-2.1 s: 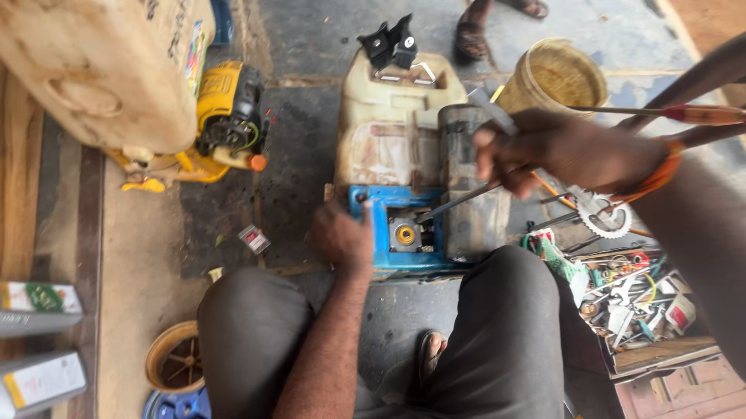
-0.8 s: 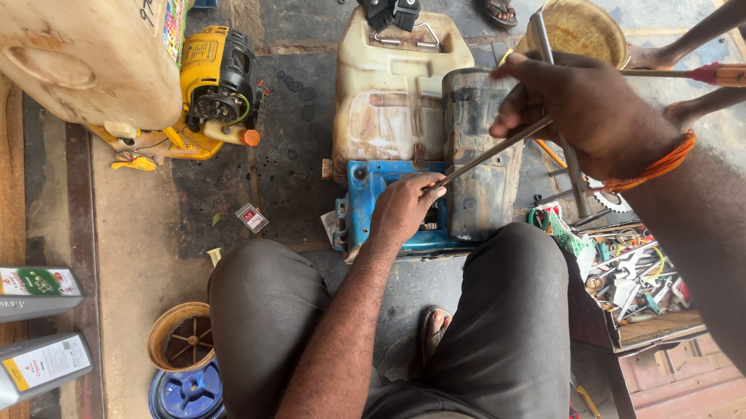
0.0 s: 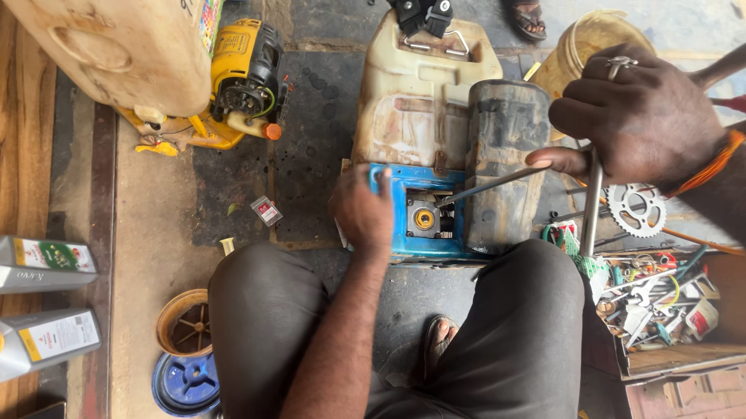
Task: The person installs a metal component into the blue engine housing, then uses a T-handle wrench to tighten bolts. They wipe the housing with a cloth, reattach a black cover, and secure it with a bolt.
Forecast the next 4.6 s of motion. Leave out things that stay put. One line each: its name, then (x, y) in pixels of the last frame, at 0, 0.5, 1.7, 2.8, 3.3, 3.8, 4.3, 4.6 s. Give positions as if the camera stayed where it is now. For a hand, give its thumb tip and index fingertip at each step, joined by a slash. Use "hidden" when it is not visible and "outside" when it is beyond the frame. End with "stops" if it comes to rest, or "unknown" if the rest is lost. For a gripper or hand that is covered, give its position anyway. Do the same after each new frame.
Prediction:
metal T-handle wrench: (527, 172) (537, 168) (536, 206) (523, 213) (535, 216) (528, 197) (486, 200) (492, 195)
left hand: (393, 177)/(368, 172) (378, 182)/(361, 215) (378, 182)/(359, 211) (378, 179)/(359, 212) (378, 176)/(358, 208) (380, 182)/(360, 216) stops
right hand: (534, 157)/(589, 128) (567, 108)/(588, 135) (698, 148)/(588, 185) (556, 259)/(559, 200) (586, 207)/(559, 193) (705, 144)/(581, 188) (636, 129)/(532, 186) (616, 118)/(534, 128)

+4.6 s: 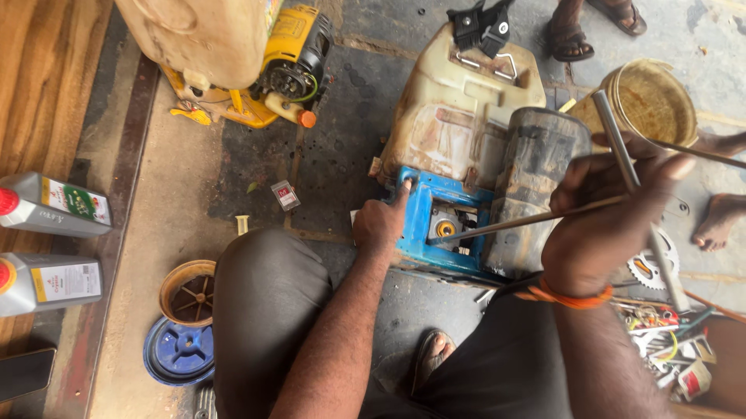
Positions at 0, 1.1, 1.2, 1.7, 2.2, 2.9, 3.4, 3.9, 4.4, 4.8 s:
metal T-handle wrench: (542, 216) (532, 223) (537, 222) (569, 215) (538, 190) (535, 171) (536, 159) (603, 160) outside (603, 377)
left hand: (411, 184)/(384, 218) (410, 185)/(383, 217) (409, 185)/(382, 218) (410, 186)/(382, 219) (409, 188)/(382, 221) (409, 187)/(384, 221) (408, 188)/(380, 219) (408, 187)/(375, 219) (403, 184)/(363, 215) (411, 193)/(380, 192)
right hand: (692, 161)/(596, 159) (579, 177)/(589, 195) (581, 176)/(588, 196) (662, 196)/(599, 199) (722, 153)/(601, 163) (553, 183)/(552, 118) (544, 160)/(564, 144) (744, 116)/(654, 102) (685, 365)/(663, 365) (531, 352)/(526, 348)

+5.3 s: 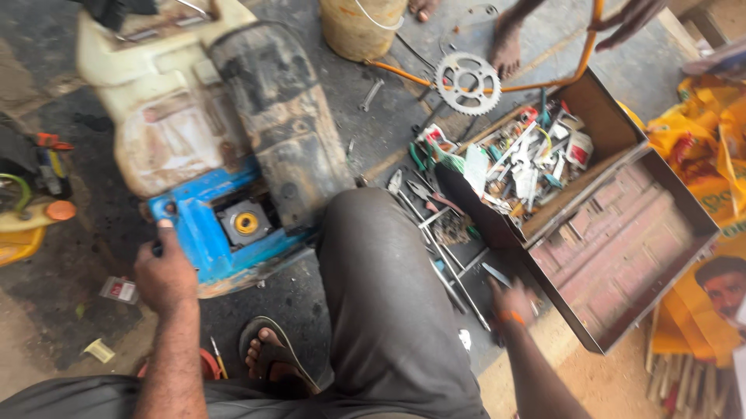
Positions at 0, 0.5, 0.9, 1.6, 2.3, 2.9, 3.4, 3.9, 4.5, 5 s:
red and black cloth: (494, 290) (497, 277) (341, 238) (255, 244) (261, 247) (303, 314) (264, 262) (270, 261) (269, 260) (269, 268)
black ribbed cover: (283, 126) (283, 126) (270, 122) (273, 119) (273, 116) (262, 117) (253, 120) (248, 117) (194, 173) (194, 173)
left hand: (170, 222)/(161, 242) (175, 223)/(171, 246) (269, 196)/(213, 156) (270, 201)/(213, 165) (278, 193)/(209, 158) (276, 192)/(206, 156) (274, 190)/(212, 164) (273, 190)/(217, 168) (230, 221)/(203, 201) (220, 284)/(239, 268)
right hand: (484, 275)/(513, 274) (494, 273)/(500, 260) (361, 247)/(324, 213) (267, 272)/(243, 240) (290, 267)/(268, 228) (318, 322)/(295, 294) (269, 291)/(259, 245) (283, 284)/(266, 254) (280, 264)/(272, 253) (255, 282)/(256, 253)

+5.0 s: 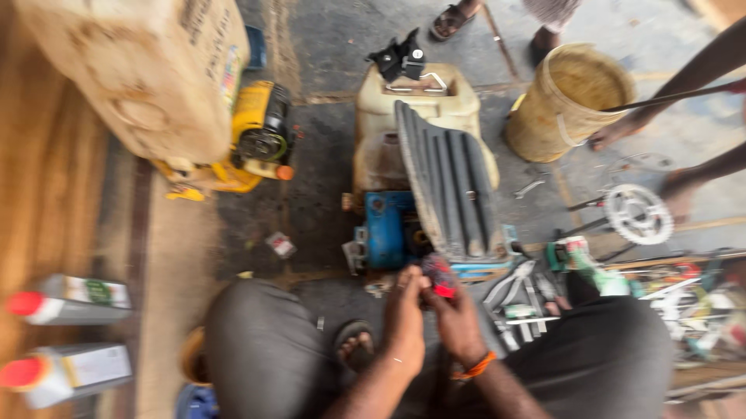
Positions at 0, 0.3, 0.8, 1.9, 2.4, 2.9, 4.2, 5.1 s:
red and black cloth: (438, 277) (437, 278) (505, 227) (542, 224) (458, 196) (430, 193) (401, 191) (429, 225)
black ribbed cover: (449, 186) (449, 186) (482, 167) (490, 174) stops
left hand: (410, 268)/(421, 265) (399, 242)/(391, 242) (403, 225)/(356, 218) (398, 221)/(364, 227) (394, 220)/(366, 227) (393, 220)/(365, 223) (379, 214)/(366, 222) (373, 214)/(366, 224)
right hand: (427, 281)/(429, 262) (433, 284)/(443, 248) (496, 247)/(515, 193) (532, 229)/(518, 223) (467, 201)/(457, 180) (445, 197)/(433, 192) (411, 205)/(396, 179) (444, 247)/(431, 235)

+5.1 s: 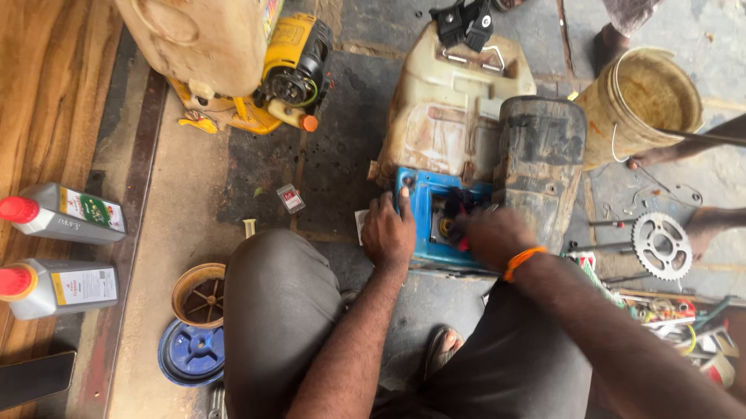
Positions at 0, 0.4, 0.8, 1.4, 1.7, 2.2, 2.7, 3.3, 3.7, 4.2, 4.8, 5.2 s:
red and black cloth: (459, 216) (455, 212) (440, 230) (460, 228) (433, 228) (446, 234) (663, 336) (569, 392) (632, 402) hidden hidden hidden
backpack sprayer with cream tank and blue housing: (450, 142) (450, 142) (450, 142) (450, 142) (450, 142) (450, 142) (450, 142) (450, 142) (450, 142) (450, 142) (463, 156) (475, 182)
black ribbed cover: (539, 177) (539, 177) (539, 177) (539, 177) (539, 177) (539, 177) (539, 177) (539, 177) (476, 181) (465, 173) (459, 201) (455, 245)
left hand: (405, 193)/(393, 201) (405, 190)/(393, 200) (404, 189)/(393, 200) (406, 190)/(393, 203) (411, 191)/(392, 203) (408, 190)/(393, 205) (444, 200)/(420, 190) (566, 399)/(544, 383) (459, 255)/(458, 242) (437, 157)/(383, 144) (434, 183)/(389, 173) (426, 248)/(375, 225)
right hand: (470, 242)/(458, 227) (452, 209)/(453, 197) (441, 255)/(435, 237) (456, 244)/(459, 244) (439, 235)/(439, 230) (456, 242)/(443, 229) (701, 310)/(672, 293) (565, 394)/(585, 374) (636, 391)/(624, 391) (690, 338)/(675, 326) (554, 205)/(550, 201) (595, 124)/(568, 144)

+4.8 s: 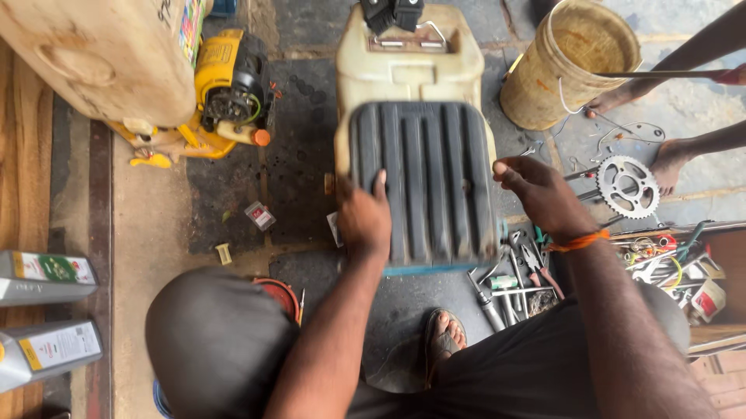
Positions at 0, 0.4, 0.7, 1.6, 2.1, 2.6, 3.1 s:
backpack sprayer with cream tank and blue housing: (413, 140) (430, 163) (450, 164) (479, 111) (448, 97) (447, 109) (437, 100)
black ribbed cover: (422, 184) (428, 228) (452, 241) (508, 178) (459, 166) (455, 179) (448, 172)
left hand: (382, 172)/(338, 171) (387, 237)/(334, 225) (392, 248)/(347, 250) (426, 208)/(369, 193) (403, 190)/(343, 184) (411, 207)/(344, 192) (407, 194)/(350, 187)
right hand: (498, 169)/(498, 166) (519, 83)/(506, 107) (545, 82)/(532, 84) (565, 71)/(568, 66) (521, 62)/(524, 47) (565, 209)/(576, 168) (611, 312)/(636, 252)

